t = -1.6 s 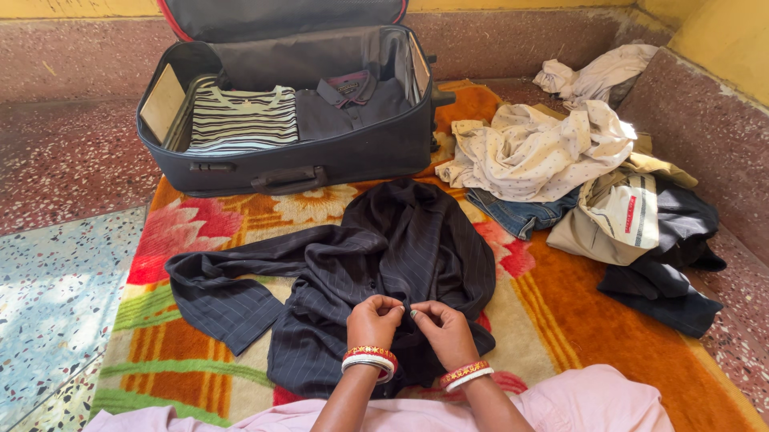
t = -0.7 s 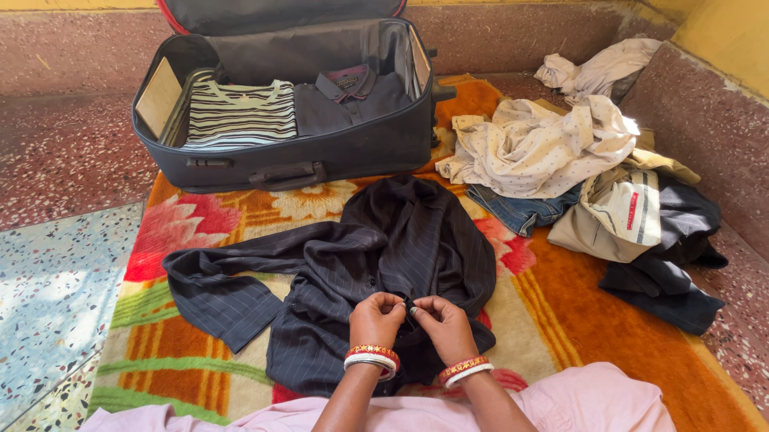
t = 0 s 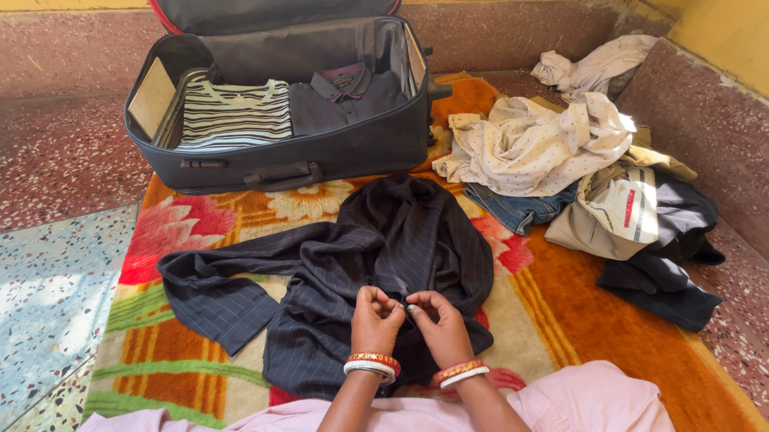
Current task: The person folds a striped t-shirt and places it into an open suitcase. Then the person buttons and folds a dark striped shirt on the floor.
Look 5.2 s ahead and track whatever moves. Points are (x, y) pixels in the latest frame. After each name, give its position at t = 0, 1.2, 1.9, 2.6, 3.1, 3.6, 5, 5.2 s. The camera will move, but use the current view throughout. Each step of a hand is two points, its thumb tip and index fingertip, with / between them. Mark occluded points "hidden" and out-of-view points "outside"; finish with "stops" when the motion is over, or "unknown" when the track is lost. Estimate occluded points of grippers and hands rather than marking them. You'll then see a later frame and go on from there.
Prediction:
dark pinstriped button-up shirt: (388, 280) (374, 280) (365, 275) (362, 267) (362, 267) (371, 294) stops
left hand: (399, 304)/(385, 300) (379, 334)/(377, 322) (362, 297)/(366, 279) (281, 183)/(282, 184) (341, 314)/(343, 286) (303, 386)/(316, 373) (369, 316)/(366, 314) (374, 318)/(373, 315)
right hand: (412, 308)/(409, 301) (392, 308)/(389, 296) (388, 247)/(378, 244) (420, 193)/(422, 185) (422, 290)/(406, 264) (489, 365)/(480, 364) (408, 331)/(416, 318) (410, 330)/(417, 327)

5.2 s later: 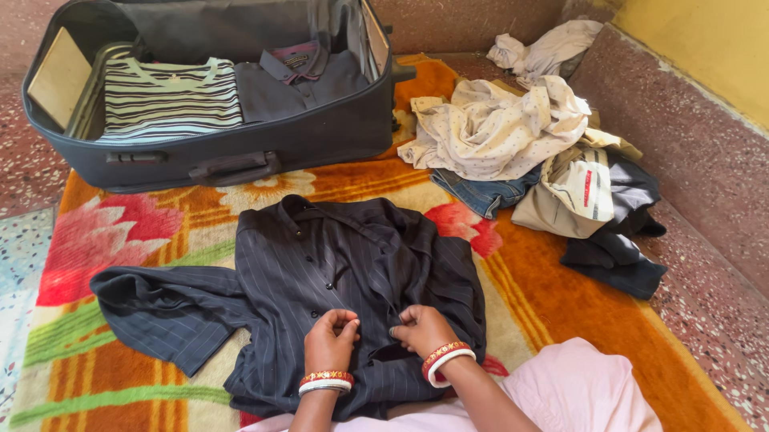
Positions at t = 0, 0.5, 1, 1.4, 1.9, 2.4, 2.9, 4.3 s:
left hand: (355, 321)/(354, 318) (356, 314)/(357, 310) (362, 306)/(363, 301) (362, 305)/(362, 301) (369, 302)/(366, 303) (363, 300)/(361, 300) (363, 303)/(360, 302) (361, 362)/(350, 347)
right hand: (393, 331)/(399, 326) (389, 309)/(385, 308) (381, 312)/(376, 308) (379, 310)/(377, 308) (377, 314)/(381, 311) (375, 310)/(378, 307) (376, 309)/(376, 312) (376, 373)/(380, 367)

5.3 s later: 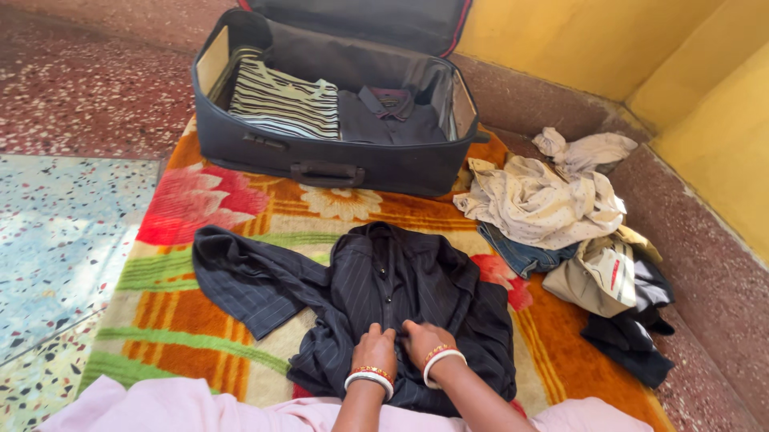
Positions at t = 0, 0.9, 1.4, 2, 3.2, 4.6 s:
left hand: (385, 346)/(388, 336) (398, 302)/(401, 297) (399, 310)/(401, 306) (401, 310)/(401, 306) (396, 307)/(390, 303) (398, 367)/(394, 349)
right hand: (403, 338)/(406, 332) (428, 318)/(431, 308) (419, 312)/(419, 303) (417, 315)/(418, 306) (412, 313)/(417, 299) (439, 313)/(440, 309)

